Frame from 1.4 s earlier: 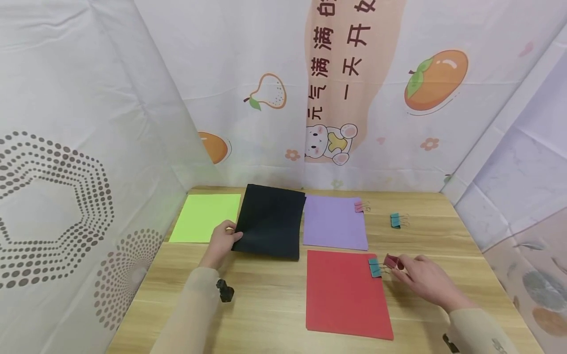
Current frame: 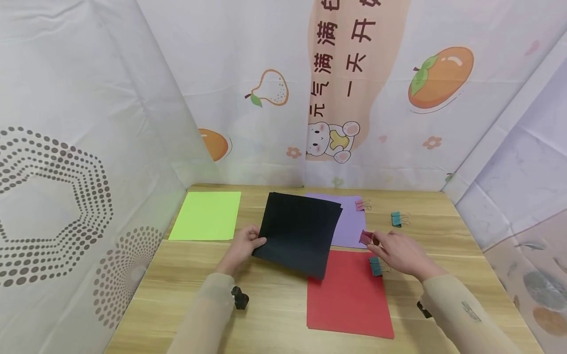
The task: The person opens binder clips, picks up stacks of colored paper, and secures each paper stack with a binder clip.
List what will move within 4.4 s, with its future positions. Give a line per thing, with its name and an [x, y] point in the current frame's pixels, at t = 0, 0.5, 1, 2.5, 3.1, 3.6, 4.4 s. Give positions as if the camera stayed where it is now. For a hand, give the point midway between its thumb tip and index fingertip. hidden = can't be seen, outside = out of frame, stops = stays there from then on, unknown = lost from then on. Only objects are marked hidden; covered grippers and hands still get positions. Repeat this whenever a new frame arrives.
black paper stack: [299, 234] [307, 239] [311, 241] [312, 244] stops
pink binder clip: [367, 238] [362, 232] [361, 232] [361, 236] [357, 238] stops
left hand: [260, 241] [268, 243] [273, 244] [274, 247] [276, 249] [284, 248] [282, 247]
right hand: [373, 251] [367, 246] [366, 246] [365, 250] [363, 251] stops

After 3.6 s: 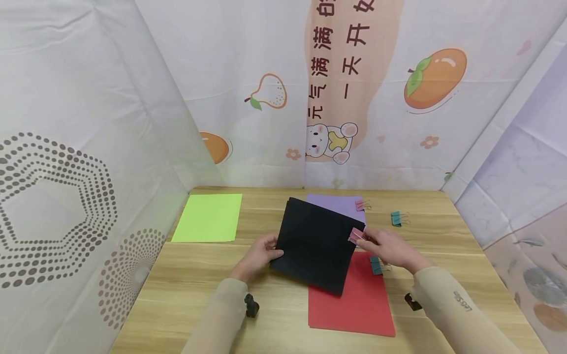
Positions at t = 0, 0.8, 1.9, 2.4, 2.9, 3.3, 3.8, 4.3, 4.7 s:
black paper stack: [317, 245] [316, 244] [306, 233] [300, 229] [294, 224] [288, 223] [283, 222] [279, 222] [274, 222]
pink binder clip: [356, 236] [355, 234] [343, 217] [333, 212] [325, 206] [316, 206] [308, 205] [303, 206] [300, 206]
left hand: [284, 248] [283, 248] [273, 247] [269, 244] [264, 240] [260, 238] [255, 237] [249, 233] [245, 229]
right hand: [362, 249] [360, 247] [358, 233] [365, 239] [372, 246] [375, 250] [380, 253] [386, 255] [389, 258]

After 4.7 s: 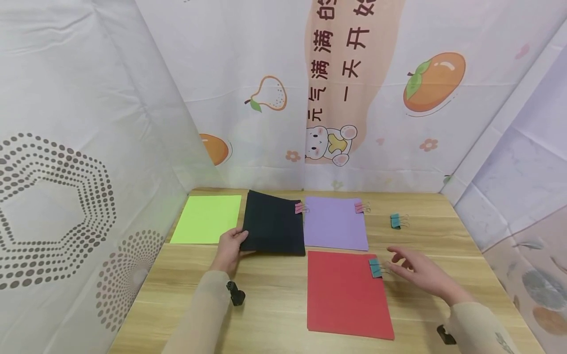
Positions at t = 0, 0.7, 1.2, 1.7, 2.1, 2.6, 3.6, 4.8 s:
left hand: [244, 231] [240, 226] [237, 229] [241, 234] [251, 242] [255, 256] unknown
right hand: [388, 260] [392, 263] [394, 263] [397, 262] [400, 260] [403, 256] [404, 245] [405, 232]

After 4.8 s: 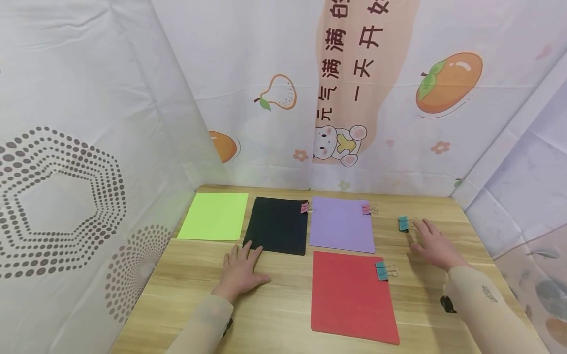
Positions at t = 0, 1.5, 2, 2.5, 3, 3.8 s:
teal binder clip: [404, 224] [404, 224] [402, 223] [405, 229] [404, 238] [402, 236]

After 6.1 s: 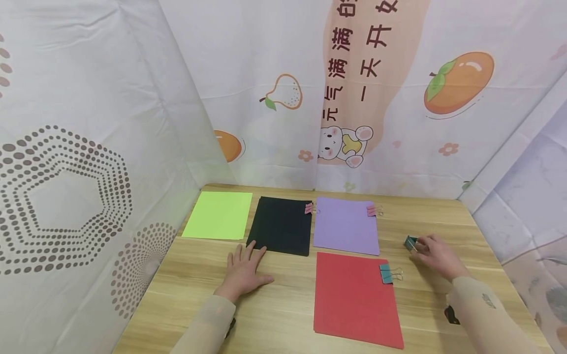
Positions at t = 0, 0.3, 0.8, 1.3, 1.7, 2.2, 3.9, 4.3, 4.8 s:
teal binder clip: [411, 243] [411, 243] [410, 242] [412, 242] [412, 240] [412, 239] [405, 234] [402, 234] [397, 235]
right hand: [416, 252] [415, 253] [412, 250] [414, 250] [414, 250] [413, 250] [411, 240] [408, 241] [404, 241]

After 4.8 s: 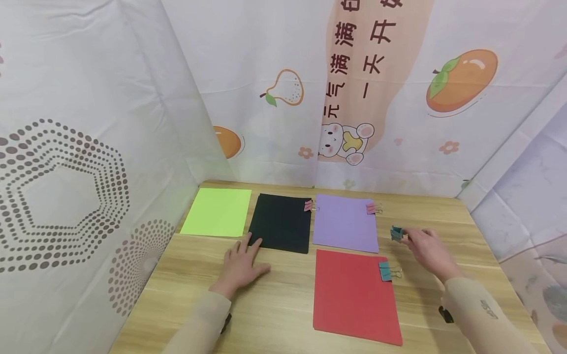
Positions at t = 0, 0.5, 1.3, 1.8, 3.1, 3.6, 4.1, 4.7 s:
teal binder clip: [397, 233] [399, 238] [402, 243] stops
neon green paper stack: [217, 212] [217, 212] [217, 212] [219, 212] [218, 219] [219, 225] [220, 232] [223, 233]
left hand: [261, 254] [230, 228] [204, 221] [200, 221] [197, 234] [196, 237] [195, 245] [193, 245]
right hand: [404, 239] [406, 243] [408, 247] [409, 249] stops

